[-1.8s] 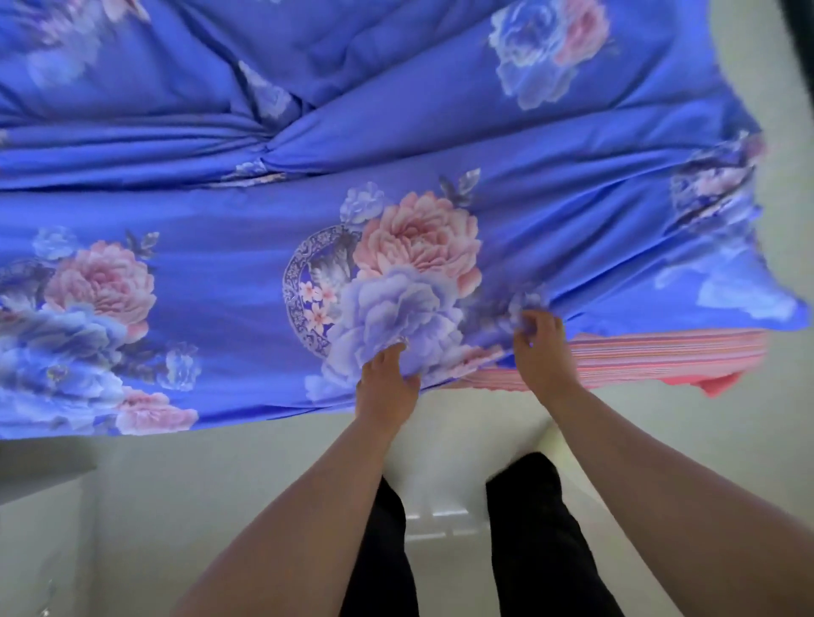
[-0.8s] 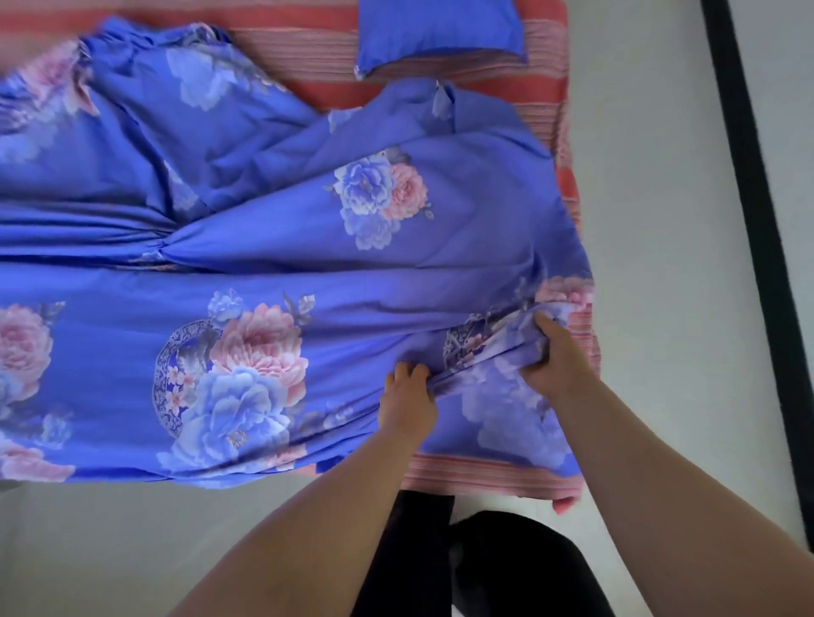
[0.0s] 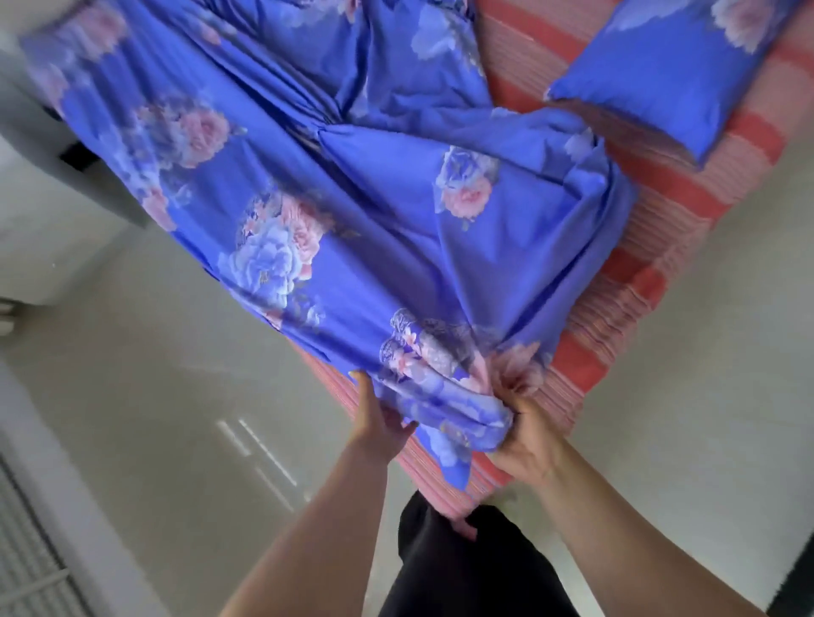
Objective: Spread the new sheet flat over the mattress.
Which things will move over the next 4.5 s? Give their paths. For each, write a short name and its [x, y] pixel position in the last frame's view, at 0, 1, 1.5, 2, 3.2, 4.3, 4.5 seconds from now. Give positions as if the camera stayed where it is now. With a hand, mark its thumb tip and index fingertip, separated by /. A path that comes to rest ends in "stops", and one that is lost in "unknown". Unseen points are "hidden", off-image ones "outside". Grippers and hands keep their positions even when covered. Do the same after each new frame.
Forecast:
blue floral bed sheet: [356, 191] [386, 198] [377, 226] [392, 268] [458, 165] [496, 61] [535, 23]
left hand: [361, 364]/[406, 372] [398, 440]/[407, 434] [379, 497]/[378, 512] [392, 573]/[399, 579] [644, 234]/[632, 240] [653, 86]/[684, 85] [689, 58]/[724, 65]
right hand: [475, 380]/[449, 375] [573, 235]/[525, 250] [614, 285]/[583, 298] [688, 362]/[633, 340] [743, 170]/[742, 172] [615, 77]/[638, 123] outside/[669, 45]

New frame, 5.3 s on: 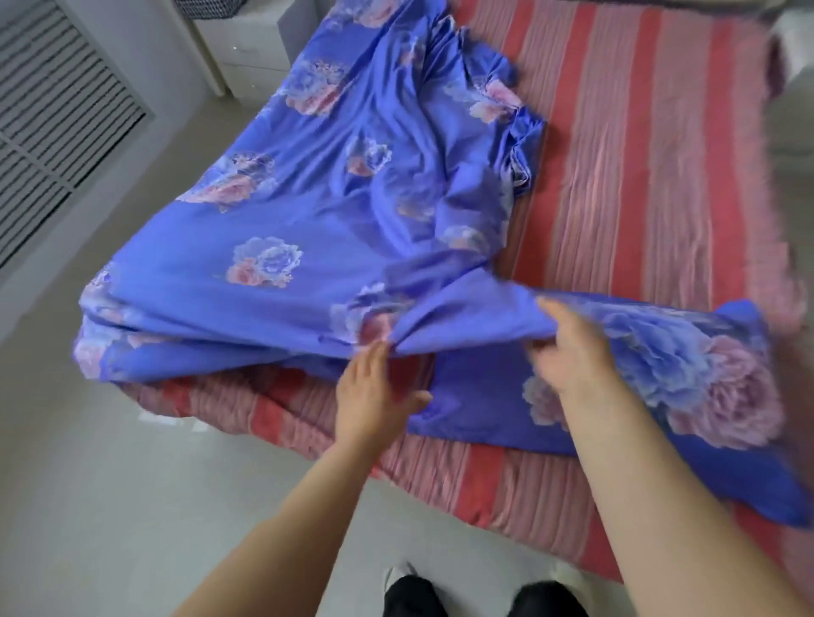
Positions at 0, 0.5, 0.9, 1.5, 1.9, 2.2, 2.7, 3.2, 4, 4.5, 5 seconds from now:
blue floral bed sheet: [350, 210] [530, 247] [548, 261] [591, 280] [800, 265] outside outside [773, 172] [735, 128] [780, 61] [718, 26]
left hand: [432, 400]/[394, 353] [602, 461]/[594, 460] [569, 514]/[574, 537] [598, 518]/[542, 488] outside outside outside outside outside outside/[813, 156] outside
right hand: [535, 298]/[536, 300] [642, 405]/[630, 427] [609, 324]/[547, 346] outside outside outside outside outside [801, 108]/[793, 119] outside [759, 0]/[728, 28]

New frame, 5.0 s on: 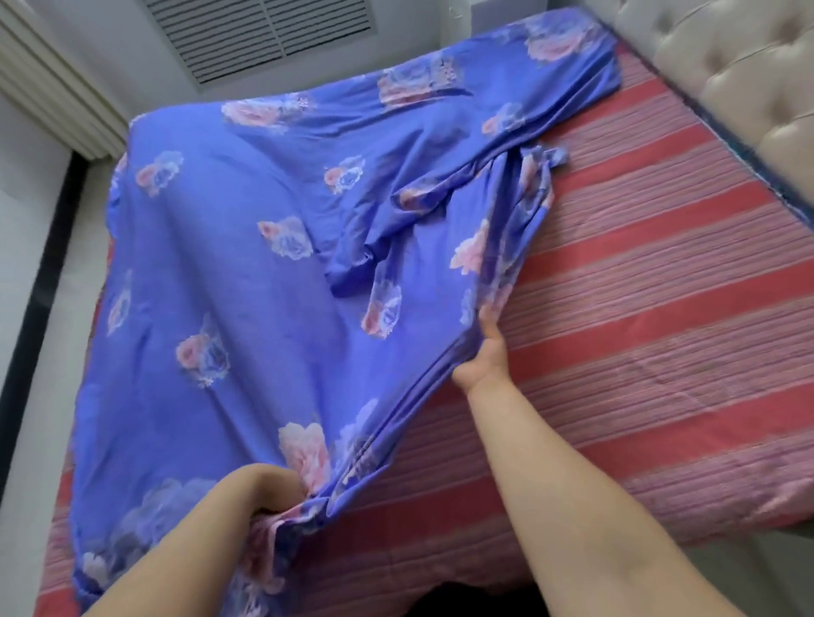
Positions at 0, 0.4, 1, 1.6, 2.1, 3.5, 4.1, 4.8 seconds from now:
blue floral bed sheet: [299, 267] [371, 246] [589, 223] [630, 243] [650, 293] [768, 312] [722, 329] [701, 359]
left hand: [309, 511]/[293, 519] [447, 392]/[445, 355] [647, 425]/[629, 388] [750, 401]/[740, 401] [812, 430]/[772, 402] outside [752, 467]/[751, 466] [773, 560]/[742, 543]
right hand: [464, 305]/[444, 305] [635, 278]/[621, 264] outside outside outside outside outside outside

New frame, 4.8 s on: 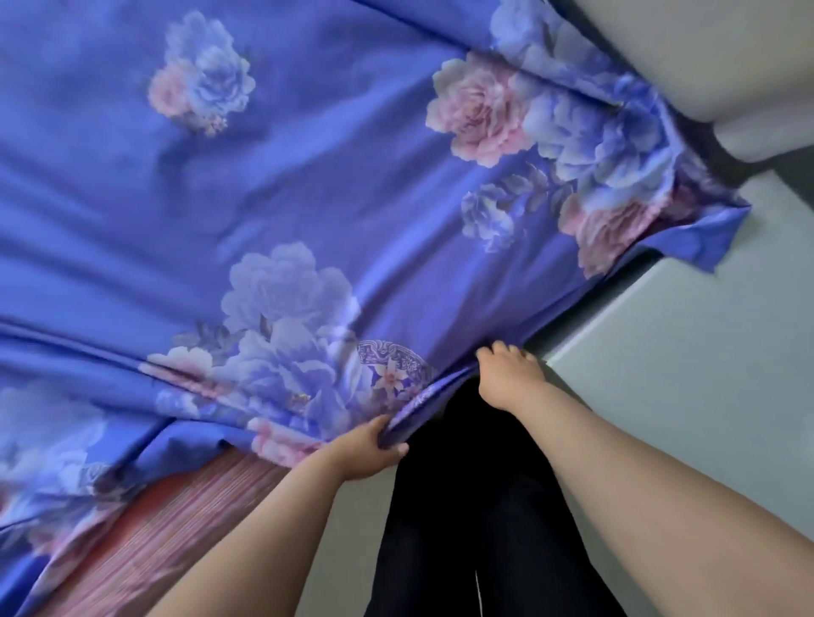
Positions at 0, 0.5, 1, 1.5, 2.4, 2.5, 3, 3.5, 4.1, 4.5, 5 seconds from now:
blue floral bed sheet: [293, 216] [311, 167] [402, 163] [385, 139] [411, 149] [408, 155] [413, 184] [322, 156] [322, 156] [84, 350] [8, 428]
left hand: [403, 446]/[394, 427] [453, 230]/[453, 228] [512, 23]/outside outside outside outside [562, 30]/[553, 15] [360, 248]/[345, 214] [126, 472]/[82, 442] [65, 540]/[71, 516] outside
right hand: [492, 369]/[483, 356] [592, 204]/[603, 196] [661, 176]/[673, 156] [686, 183]/[693, 180] [698, 190]/[693, 175] [692, 164]/[705, 165] [618, 144]/[646, 140] [430, 249]/[422, 222] [159, 487]/[183, 437] [163, 521]/[180, 513] [35, 597]/[53, 601]

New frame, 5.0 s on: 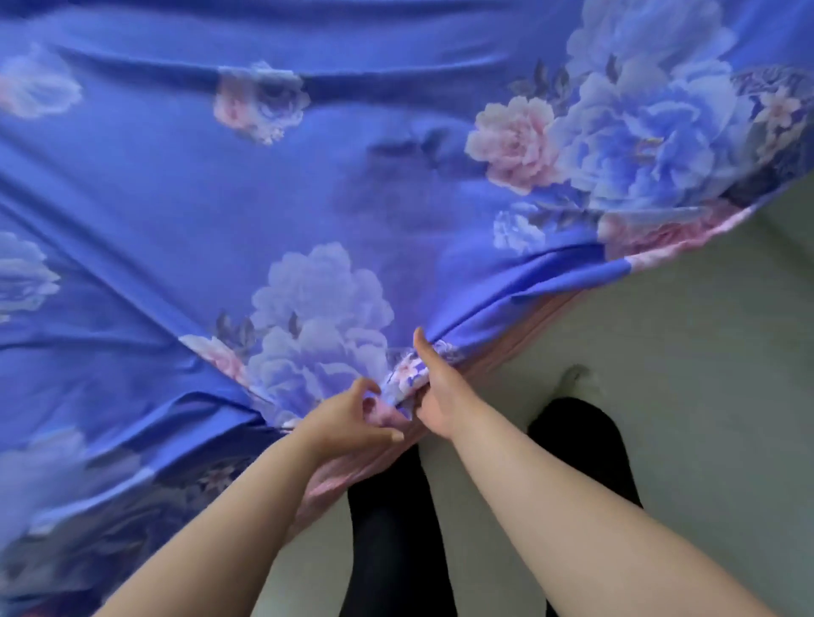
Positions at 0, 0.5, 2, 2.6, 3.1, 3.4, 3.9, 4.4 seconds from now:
blue floral bed sheet: [318, 204] [257, 245] [69, 393] [7, 384] outside outside outside outside
blue floral pillow: hidden hidden hidden hidden hidden [112, 424] [128, 395] [28, 472]
left hand: [398, 435]/[378, 394] [288, 471]/[300, 407] [115, 612]/[134, 586] outside outside outside outside outside
right hand: [403, 332]/[389, 362] [426, 420]/[420, 423] [282, 583]/[296, 581] outside outside outside outside outside

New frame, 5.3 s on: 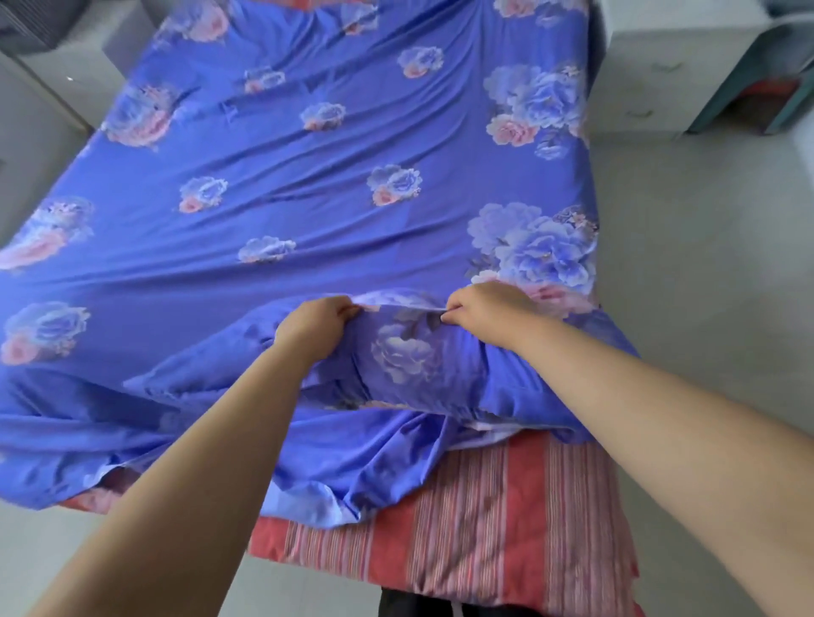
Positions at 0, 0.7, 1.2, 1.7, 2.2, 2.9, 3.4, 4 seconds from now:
blue floral bed sheet: [318, 204] [318, 204] [337, 392] [386, 443] [432, 478] [522, 510] [569, 543] [546, 528]
blue floral pillow: [426, 363] [421, 267] stops
left hand: [352, 309]/[350, 319] [398, 473]/[384, 416] [388, 445]/[392, 426] [398, 528]/[397, 519] [404, 554]/[407, 548] [551, 610]/[554, 592] outside outside
right hand: [442, 319]/[454, 326] [438, 451]/[436, 393] [488, 452]/[487, 444] [520, 524]/[513, 512] [545, 592]/[539, 576] [678, 612]/[666, 599] outside outside

